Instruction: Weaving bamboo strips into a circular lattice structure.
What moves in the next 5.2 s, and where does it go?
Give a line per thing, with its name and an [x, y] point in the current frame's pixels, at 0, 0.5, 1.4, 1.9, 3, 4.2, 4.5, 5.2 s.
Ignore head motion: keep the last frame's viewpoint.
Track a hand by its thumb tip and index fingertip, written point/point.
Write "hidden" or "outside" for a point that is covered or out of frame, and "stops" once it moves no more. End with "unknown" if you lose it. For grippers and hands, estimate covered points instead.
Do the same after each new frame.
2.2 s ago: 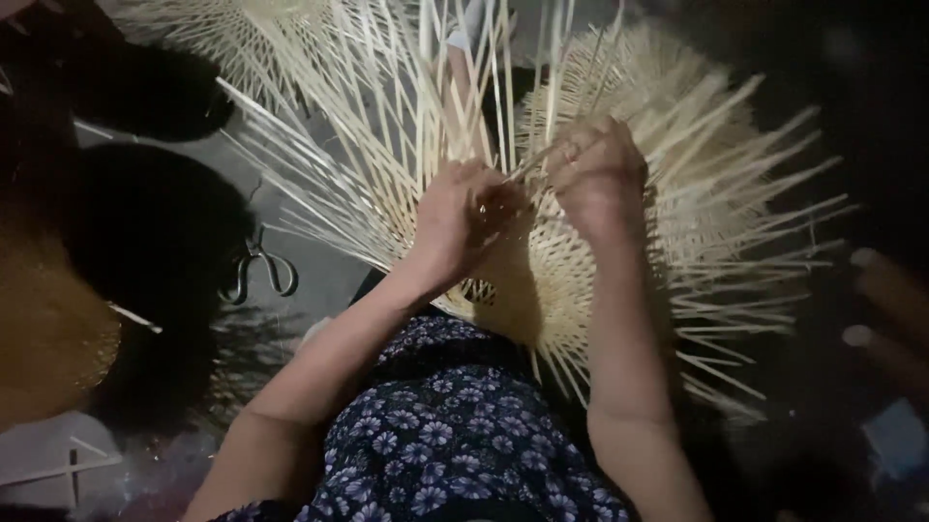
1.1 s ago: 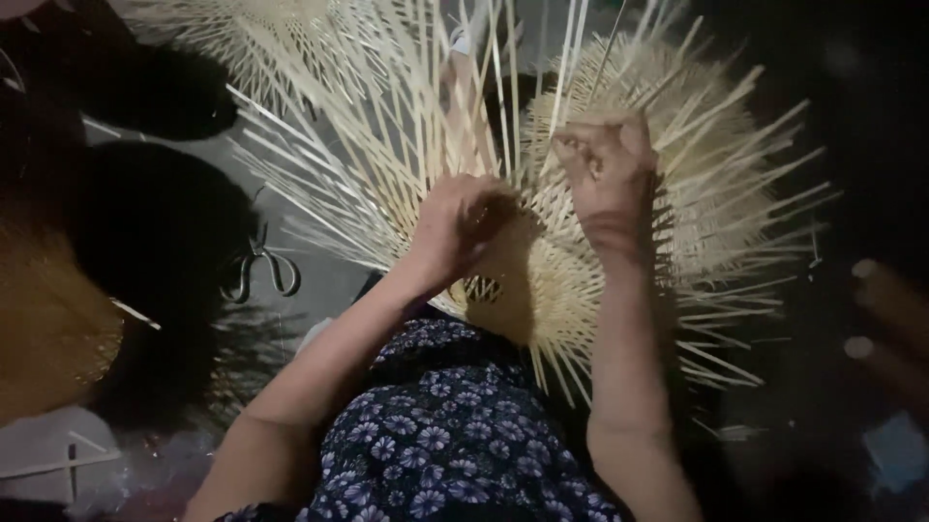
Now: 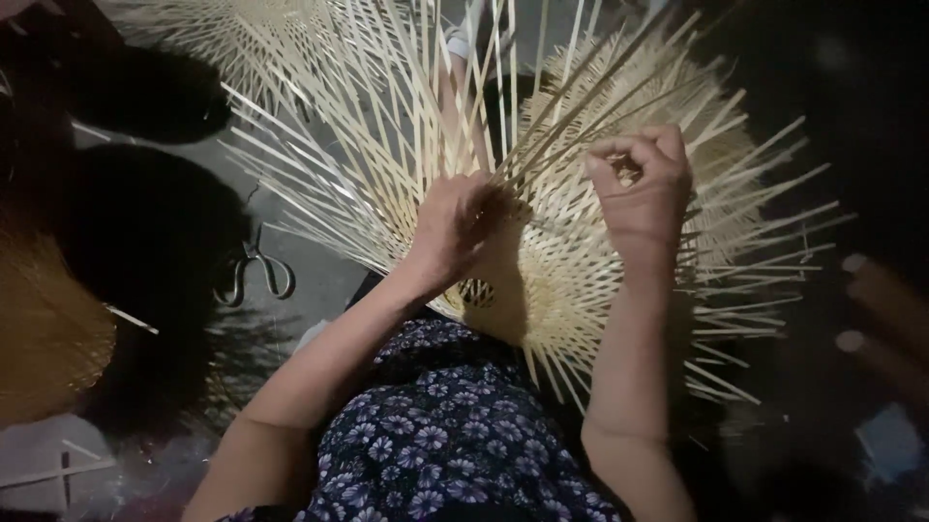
circular woven bamboo lattice with long loose strips: [511, 246] [517, 249] [521, 250] [518, 252] [527, 250] stops
left hand: [504, 211]/[504, 194] [508, 218]/[510, 197] [503, 217]/[506, 201] [511, 233]/[515, 199] [505, 217]/[517, 196] [498, 221]/[512, 199] [509, 215]/[515, 204] [520, 230]/[529, 216]
right hand: [586, 160]/[595, 151] [595, 156]/[616, 140] [593, 180]/[596, 179] [591, 141]/[598, 131] [606, 127]/[618, 103] [601, 133]/[621, 112] [627, 129]/[639, 128] [568, 151]/[581, 153]

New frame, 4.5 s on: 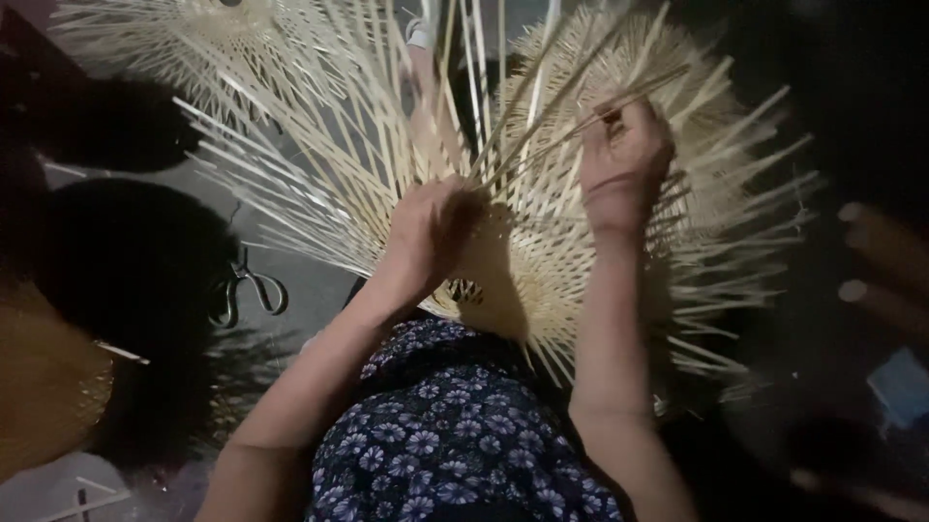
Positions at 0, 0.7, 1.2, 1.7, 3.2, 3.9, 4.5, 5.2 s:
circular woven bamboo lattice with long loose strips: [501, 246] [499, 247] [494, 241] [497, 243] [494, 237] [564, 308] [497, 238] [487, 234]
left hand: [477, 211]/[482, 200] [490, 226]/[496, 211] [492, 215]/[495, 203] [489, 227]/[485, 201] [475, 194]/[456, 172] [602, 276]/[605, 273] [494, 214]/[503, 204] [486, 213]/[478, 199]
right hand: [588, 112]/[600, 109] [531, 140]/[545, 141] [498, 167]/[516, 160] [533, 133]/[555, 84] [521, 129]/[523, 119] [642, 252]/[646, 238] [498, 157]/[506, 122] [490, 140]/[502, 120]

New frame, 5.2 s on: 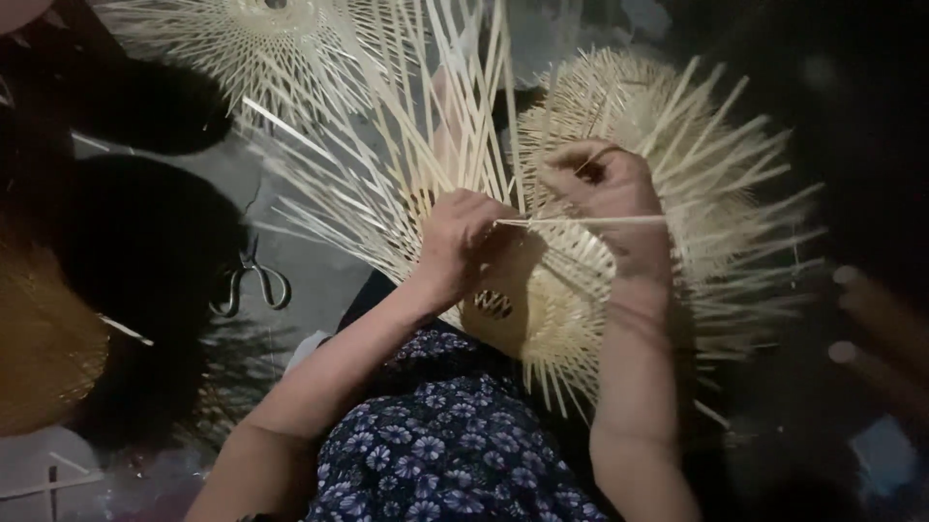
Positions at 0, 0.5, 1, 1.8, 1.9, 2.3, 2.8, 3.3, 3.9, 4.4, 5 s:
circular woven bamboo lattice with long loose strips: [523, 258] [524, 263] [520, 260] [524, 260] [523, 259] [522, 258] [521, 258] [523, 261] [617, 108] [493, 225] [482, 260]
left hand: [523, 238]/[518, 224] [518, 239]/[524, 230] [507, 222]/[511, 215] [515, 231]/[515, 224] [510, 234]/[514, 222] [512, 233]/[515, 224] [516, 229]/[515, 220] [515, 228]/[510, 206] [550, 78]/[533, 76] [518, 178]/[500, 180] [519, 226]/[517, 216]
right hand: [539, 170]/[551, 153] [524, 183]/[535, 164] [552, 200]/[564, 197] [554, 152]/[575, 121] [559, 148]/[573, 109] [547, 167]/[554, 159] [517, 185]/[527, 180] [555, 163]/[557, 144] [664, 86]/[658, 77] [602, 172]/[606, 157] [573, 186]/[581, 177]

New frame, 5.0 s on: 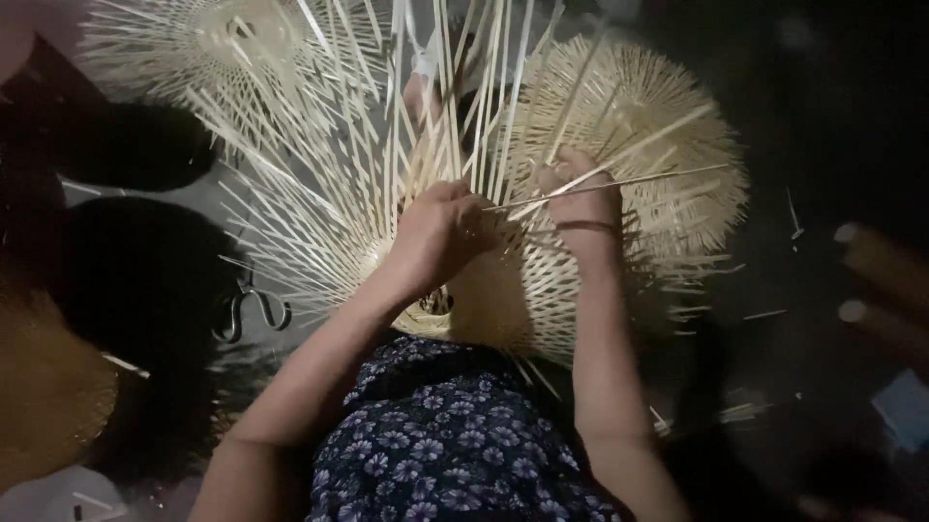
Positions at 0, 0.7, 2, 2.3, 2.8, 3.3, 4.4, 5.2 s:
left hand: [492, 223]/[489, 214] [490, 222]/[487, 212] [484, 230]/[487, 223] [481, 238]/[485, 227] [477, 221]/[471, 218] [466, 231]/[474, 210] [475, 236]/[476, 224] [471, 238]/[478, 225]
right hand: [545, 176]/[552, 166] [533, 184]/[549, 188] [480, 194]/[508, 187] [483, 188]/[511, 183] [512, 243]/[518, 219] [553, 172]/[557, 166] [550, 192]/[565, 190] [540, 180]/[569, 155]

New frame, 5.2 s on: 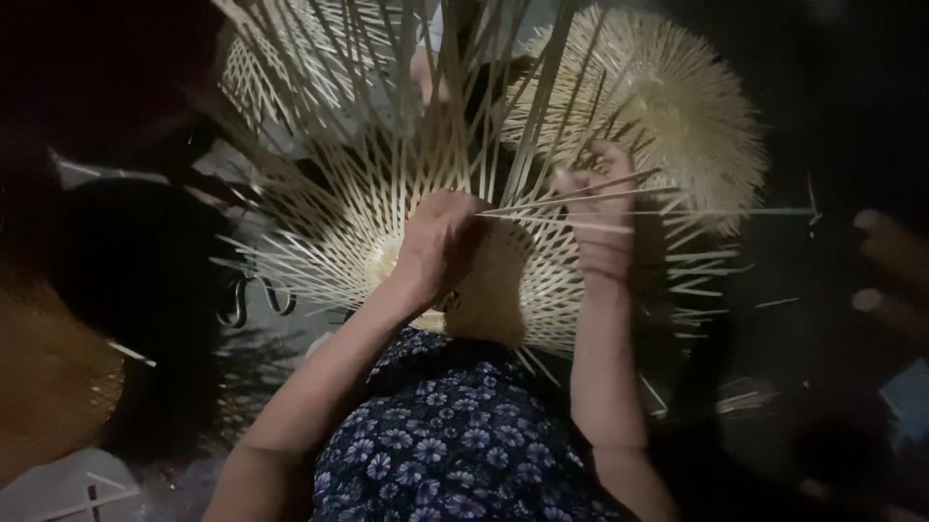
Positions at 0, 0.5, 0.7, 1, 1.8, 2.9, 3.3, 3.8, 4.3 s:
left hand: [479, 229]/[486, 216] [477, 230]/[489, 212] [474, 224]/[483, 215] [477, 228]/[485, 210] [472, 219]/[479, 219] [484, 234]/[496, 223] [477, 221]/[466, 201] [447, 188]/[434, 153] [455, 211]/[437, 205]
right hand: [553, 168]/[584, 141] [592, 149]/[600, 144] [576, 164]/[583, 159] [583, 168]/[571, 153] [589, 159]/[592, 173] [504, 173]/[521, 163] [543, 226]/[549, 208] [551, 161]/[561, 143] [535, 160]/[536, 166]

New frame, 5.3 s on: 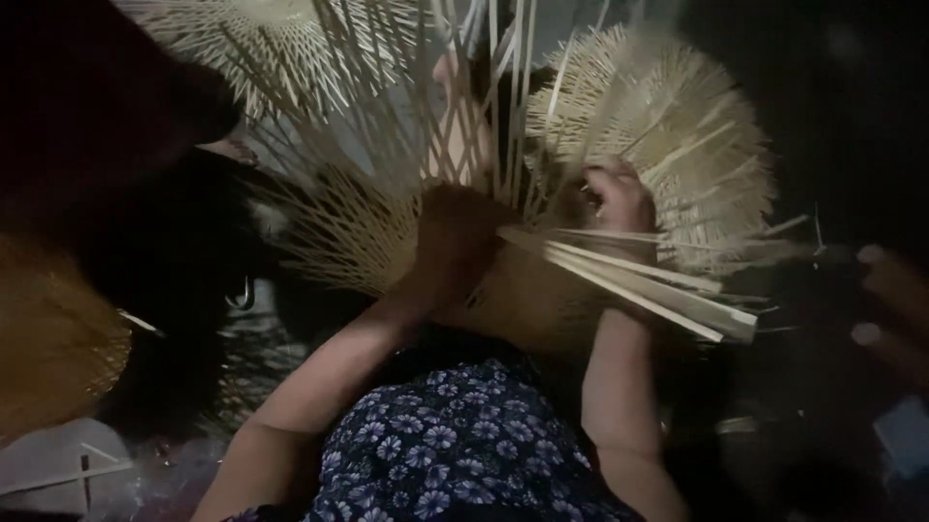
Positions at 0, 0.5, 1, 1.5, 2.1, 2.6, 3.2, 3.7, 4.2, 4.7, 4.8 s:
left hand: [507, 233]/[515, 223] [507, 237]/[529, 232] [521, 227]/[500, 229] [525, 223]/[507, 223] [509, 221]/[504, 221] [511, 219]/[501, 211] [503, 219]/[494, 211] [507, 212]/[486, 204] [509, 236]/[519, 228] [508, 237]/[518, 231] [498, 233]/[511, 222]
right hand: [581, 185]/[574, 177] [538, 189]/[558, 186] [576, 172]/[594, 150] [554, 186]/[561, 182] [515, 190]/[536, 179] [569, 178]/[573, 182] [566, 167]/[571, 165] [610, 178]/[592, 168] [550, 161]/[582, 187] [518, 176]/[535, 166] [525, 173]/[537, 176]

